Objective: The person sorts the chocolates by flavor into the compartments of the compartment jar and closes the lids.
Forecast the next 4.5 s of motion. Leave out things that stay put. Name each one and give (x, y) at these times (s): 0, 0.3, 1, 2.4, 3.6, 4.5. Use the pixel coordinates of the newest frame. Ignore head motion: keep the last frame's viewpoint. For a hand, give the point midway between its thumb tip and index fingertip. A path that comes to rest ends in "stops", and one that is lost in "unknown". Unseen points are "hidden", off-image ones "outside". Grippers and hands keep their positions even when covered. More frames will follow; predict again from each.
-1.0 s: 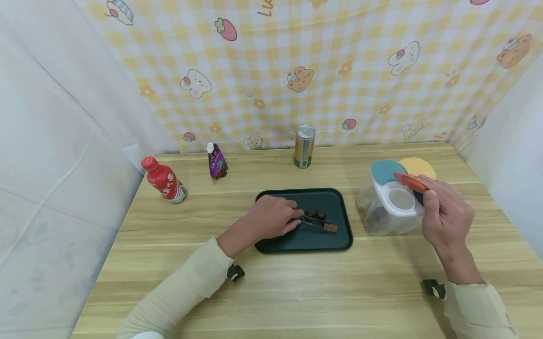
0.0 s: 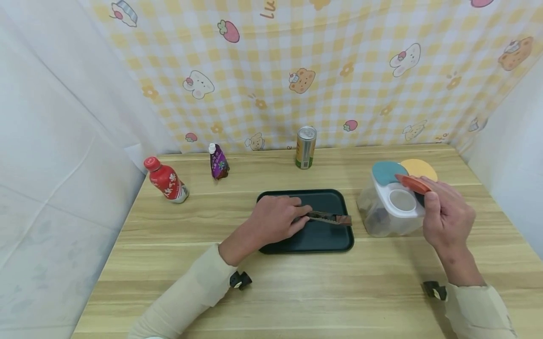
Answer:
metal tongs: (311, 215) (326, 209) (351, 196) (327, 201) (241, 212) (240, 213)
rectangular brown chocolate: (343, 219) (363, 211) (392, 196) hidden hidden hidden
left hand: (308, 216) (321, 209) (346, 196) (322, 203) (239, 215) (238, 217)

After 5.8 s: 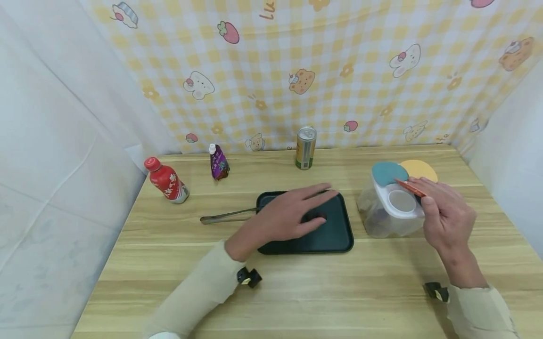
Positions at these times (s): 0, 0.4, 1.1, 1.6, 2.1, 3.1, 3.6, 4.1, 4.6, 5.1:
left hand: (328, 206) (379, 204) (388, 211) (384, 206) (380, 205) (416, 218) (400, 202) (394, 190) (394, 199) (393, 203)
right hand: (421, 187) (415, 194) (411, 194) (411, 196) (408, 197) (435, 183) (433, 191) (422, 216) (411, 212) (407, 214)

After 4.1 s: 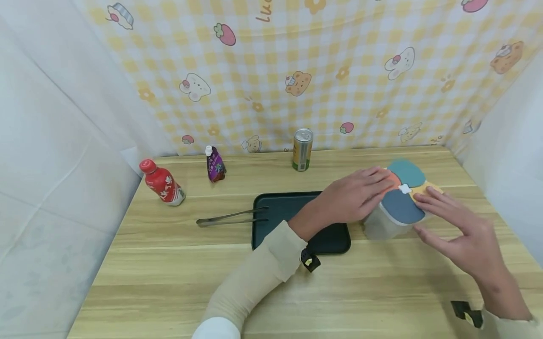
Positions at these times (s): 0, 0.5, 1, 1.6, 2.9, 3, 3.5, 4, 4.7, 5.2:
left hand: (390, 191) (390, 199) (389, 204) (388, 206) (393, 200) (396, 198) (401, 194) (395, 187) (299, 199) (245, 213)
right hand: (418, 216) (407, 212) (403, 214) (405, 213) (408, 208) (409, 206) (420, 198) stops

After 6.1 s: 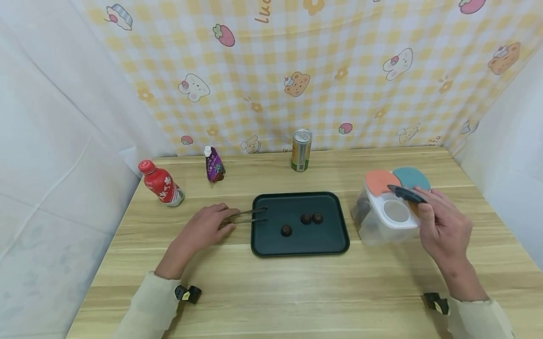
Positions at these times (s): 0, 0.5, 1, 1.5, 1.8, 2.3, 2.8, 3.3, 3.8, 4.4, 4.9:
metal tongs: (236, 218) (235, 218) (254, 227) (257, 234) (257, 234) (257, 233) (257, 232) (290, 222) (350, 208) (359, 208) (359, 209)
round dark chocolate: (286, 231) (286, 231) (286, 231) (286, 231) (286, 231) (286, 229) (287, 229) (321, 217) (387, 207) (397, 206) (383, 222)
left hand: (233, 221) (236, 222) (254, 232) (257, 236) (259, 236) (258, 235) (258, 233) (293, 223) (349, 212) (358, 211) (357, 212)

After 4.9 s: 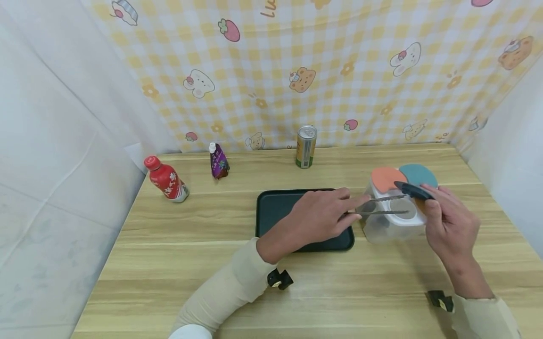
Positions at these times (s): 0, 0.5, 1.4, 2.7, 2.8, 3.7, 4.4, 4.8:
metal tongs: (367, 206) (357, 205) (281, 218) (284, 217) (284, 217) (313, 203) (363, 206) (365, 205)
round dark chocolate: (388, 219) (373, 235) stops
round dark chocolate: (311, 216) (311, 216) (311, 216) (310, 213) (311, 214) (346, 201) (399, 204) (401, 203)
left hand: (363, 209) (353, 209) (281, 220) (283, 218) (283, 218) (310, 208) (359, 209) (362, 209)

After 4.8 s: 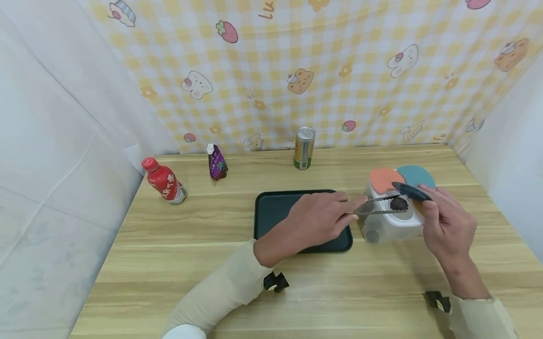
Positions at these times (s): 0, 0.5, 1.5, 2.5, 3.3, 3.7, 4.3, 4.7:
metal tongs: (363, 206) (359, 206) (316, 215) (294, 218) (294, 218) (295, 211) (330, 205) (356, 207)
round dark chocolate: (399, 204) (376, 225) stops
round dark chocolate: (320, 216) (320, 216) (320, 216) (320, 216) (320, 214) (321, 206) (363, 201) (392, 204)
left hand: (360, 210) (359, 209) (316, 217) (296, 221) (294, 220) (296, 213) (328, 210) (353, 211)

